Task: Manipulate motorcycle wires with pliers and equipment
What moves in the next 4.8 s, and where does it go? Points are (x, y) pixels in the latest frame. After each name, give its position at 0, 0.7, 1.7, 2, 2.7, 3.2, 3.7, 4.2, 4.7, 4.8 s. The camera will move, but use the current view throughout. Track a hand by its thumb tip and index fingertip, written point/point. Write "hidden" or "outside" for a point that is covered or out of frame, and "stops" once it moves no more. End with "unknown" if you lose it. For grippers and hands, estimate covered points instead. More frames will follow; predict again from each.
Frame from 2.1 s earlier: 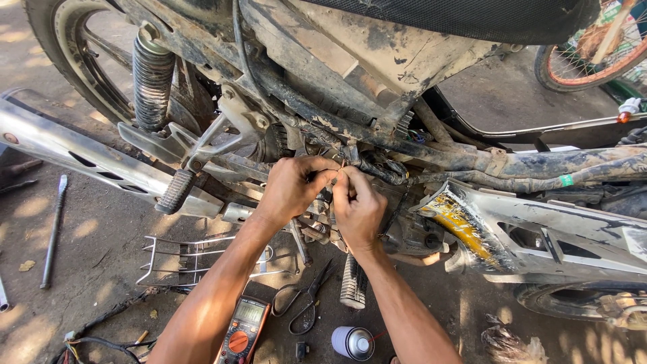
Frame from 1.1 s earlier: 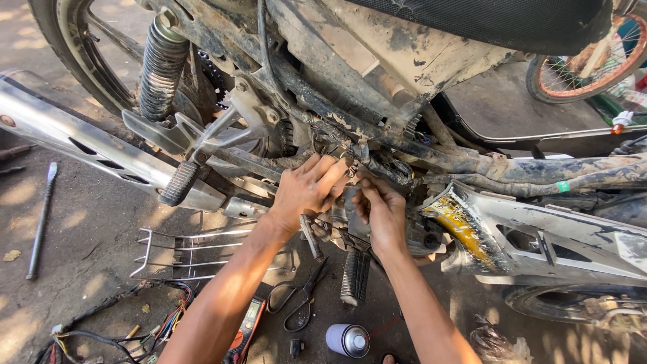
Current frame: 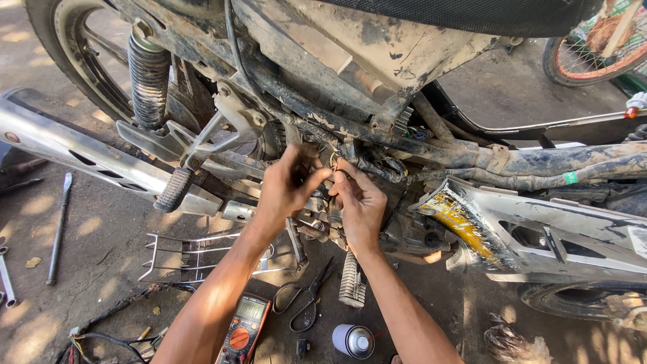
thin black wire: (335, 170) (341, 170) (339, 167) (340, 166) (353, 195) (353, 186) (337, 169) (341, 166) (340, 169) (370, 247)
left hand: (329, 176)/(320, 163) (335, 173)/(339, 161) (335, 169)/(336, 167) (335, 166)/(327, 167) (371, 245)/(352, 211) (380, 239)/(374, 238) (327, 196)/(328, 177) (332, 174)/(338, 166) (325, 172)/(332, 165) (325, 173)/(333, 167)
right hand: (337, 177)/(341, 164) (344, 178)/(342, 163) (341, 172)/(339, 167) (341, 175)/(335, 177) (347, 177)/(348, 179) (340, 193)/(352, 174) (342, 174)/(344, 169) (344, 172)/(354, 173) (349, 177)/(345, 180) (349, 177)/(344, 180)

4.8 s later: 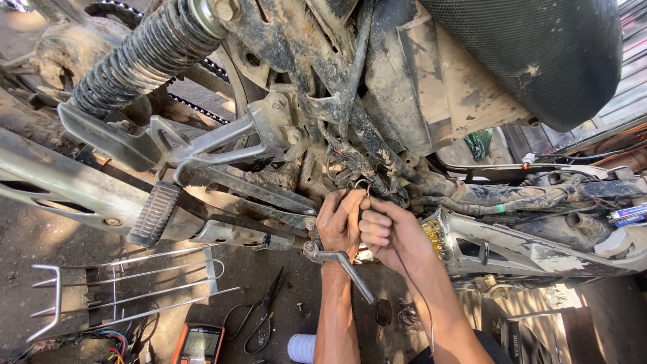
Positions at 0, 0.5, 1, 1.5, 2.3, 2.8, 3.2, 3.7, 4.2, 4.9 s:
thin black wire: (406, 271) (369, 196) (417, 272) (369, 195) (369, 197) (368, 193) (391, 239) (416, 235) (438, 232) (449, 233)
black sleeved cable with connector: hidden hidden hidden hidden hidden hidden (386, 267) (449, 272) (395, 223) (444, 240)
left hand: (355, 197)/(363, 192) (359, 199)/(368, 193) (356, 197)/(364, 191) (358, 199)/(365, 195) (346, 203)/(364, 193) (344, 201)/(363, 188) (370, 247)/(366, 221) (459, 291)/(464, 278) (460, 263)/(463, 248) (478, 268)/(467, 255)
right hand: (374, 201)/(366, 203) (369, 207)/(370, 201) (374, 202)/(369, 208) (368, 204)/(367, 201) (364, 209)/(372, 201) (373, 197)/(369, 202) (399, 270)/(386, 250) (455, 289)/(446, 282) (386, 259)/(381, 240) (441, 264)/(445, 236)

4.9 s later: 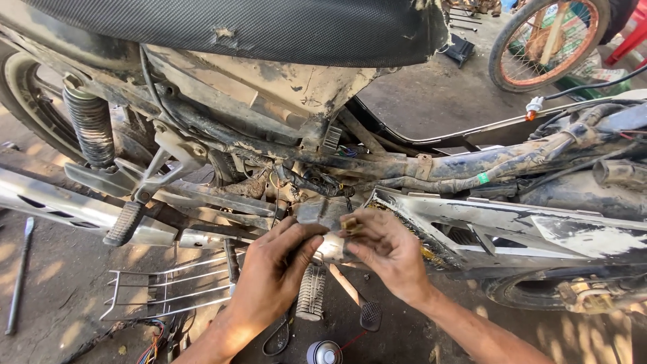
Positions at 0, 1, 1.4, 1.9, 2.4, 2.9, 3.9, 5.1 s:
thin black wire: (277, 207) (266, 217) (264, 214) (260, 216) (258, 217) (256, 219) (256, 217) hidden
black sleeved cable with connector: (351, 222) (332, 248) (340, 238) (338, 240) (334, 243) (334, 243) (327, 252) hidden
left hand: (321, 243)/(328, 232) (311, 263)/(316, 255) (318, 258)/(315, 254) (317, 253)/(316, 249) (317, 262)/(311, 249) (320, 258)/(310, 249) (316, 268)/(320, 265) (310, 237)/(312, 243)
right hand: (350, 250)/(353, 218) (328, 267)/(343, 225) (347, 252)/(351, 224) (343, 254)/(349, 227) (338, 258)/(348, 227) (337, 259)/(344, 229) (340, 275)/(339, 265) unknown

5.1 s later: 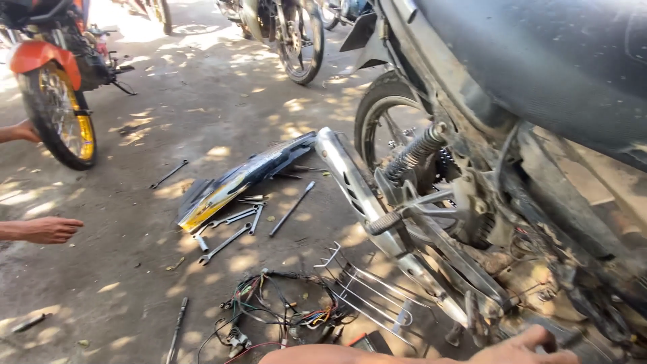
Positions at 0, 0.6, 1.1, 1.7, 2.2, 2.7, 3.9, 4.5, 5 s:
thin black wire: hidden hidden (551, 327) (525, 322) (547, 313) (548, 312) (544, 314) hidden hidden

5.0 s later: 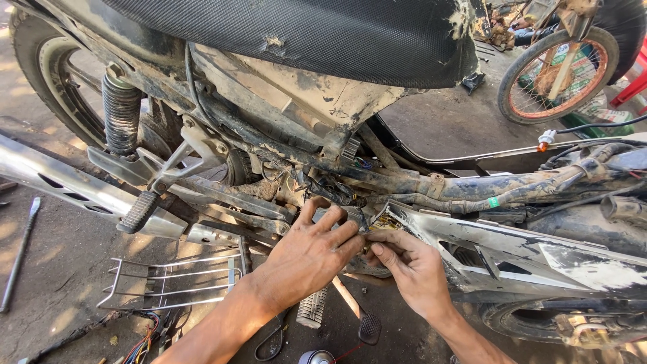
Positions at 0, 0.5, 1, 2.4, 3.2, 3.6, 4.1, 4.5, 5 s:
thin black wire: hidden hidden hidden (365, 241) (359, 245) (356, 247) (349, 248) (367, 211) (366, 232)
black sleeved cable with connector: (366, 239) hidden hidden (353, 254) (339, 260) (335, 261) (324, 264) (345, 261) (341, 263)
left hand: (356, 248)/(354, 241) (365, 259)/(365, 245) (364, 251)/(376, 238) (347, 269)/(347, 259) (338, 271)/(336, 261) (337, 272)/(334, 263) (324, 282)/(319, 275) outside outside
right hand: (374, 252)/(369, 236) (369, 266)/(374, 234) (367, 265)/(373, 242) (355, 269)/(359, 245) (348, 265)/(349, 248) (337, 266)/(336, 259) (335, 263)/(337, 256) (348, 264)/(349, 257) (346, 269)/(343, 259)

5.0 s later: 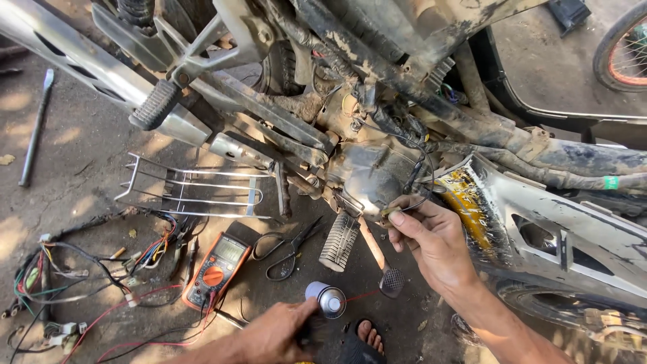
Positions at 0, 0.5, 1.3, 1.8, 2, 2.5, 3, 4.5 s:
small black relay: (303, 332) (365, 222) (371, 224) (358, 219) (350, 219) (357, 215) (371, 212) (336, 188)
thin black wire: (430, 182) (433, 179) (423, 190) (412, 183) (411, 184) (419, 176) (416, 191) (403, 168)
black sleeved cable with connector: (389, 211) (390, 209) (391, 208) (389, 209) (382, 213) (383, 206) (389, 206) (358, 192)
left hand: (314, 342)/(316, 316) (376, 244)/(372, 206) (388, 245)/(381, 205) (378, 235)/(371, 201) (372, 244)/(365, 190) (373, 201)/(394, 192) (378, 197)/(389, 205) (341, 206)/(337, 168)
right hand: (394, 220)/(392, 208) (400, 214)/(396, 205) (393, 218)/(392, 209) (388, 217)/(384, 203) (381, 218)/(383, 201) (399, 216)/(400, 182) (389, 217)/(389, 191) (484, 143)/(496, 127)

